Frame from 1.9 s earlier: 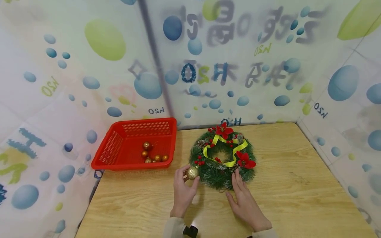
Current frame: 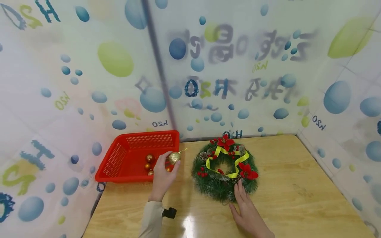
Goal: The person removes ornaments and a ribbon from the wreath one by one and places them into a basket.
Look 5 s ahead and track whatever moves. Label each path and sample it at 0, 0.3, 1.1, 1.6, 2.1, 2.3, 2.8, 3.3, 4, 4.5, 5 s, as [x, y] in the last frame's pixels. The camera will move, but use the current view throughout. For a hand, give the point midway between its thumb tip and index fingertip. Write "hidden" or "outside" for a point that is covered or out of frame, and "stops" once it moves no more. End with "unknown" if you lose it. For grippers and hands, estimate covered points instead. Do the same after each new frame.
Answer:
large glittery gold ball ornament: [174, 158] [165, 155] [144, 151] [162, 148] stops
left hand: [174, 157] [164, 155] [140, 152] [134, 155] [145, 155] [154, 156] [179, 161] [199, 168] [202, 174] [202, 162] [206, 161]
right hand: [229, 194] [228, 195] [228, 194] [228, 194] [229, 195] [229, 194] [230, 195] [231, 195] [231, 193] [232, 187] [231, 186]

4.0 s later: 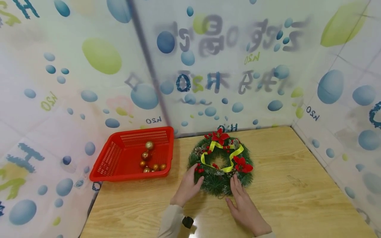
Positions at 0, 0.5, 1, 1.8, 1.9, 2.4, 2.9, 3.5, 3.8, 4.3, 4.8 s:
yellow ribbon: [222, 157] [222, 157] [221, 157] [222, 157] [223, 157] [223, 156] [221, 154] [229, 158] [232, 159] stops
left hand: [197, 169] [197, 158] [201, 157] [201, 154] [202, 155] [199, 146] [198, 138] [214, 148] [221, 157] [228, 165] [230, 167]
right hand: [225, 188] [227, 182] [226, 181] [226, 182] stops

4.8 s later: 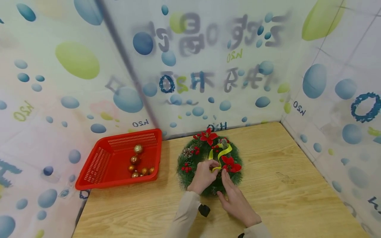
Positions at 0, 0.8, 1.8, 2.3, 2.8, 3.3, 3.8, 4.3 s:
yellow ribbon: [219, 157] [210, 152] [204, 144] [206, 137] [201, 133] [179, 131] [156, 141] [136, 144]
left hand: [217, 167] [200, 154] [190, 136] [190, 127] [185, 123] [165, 127] [139, 128] [115, 133]

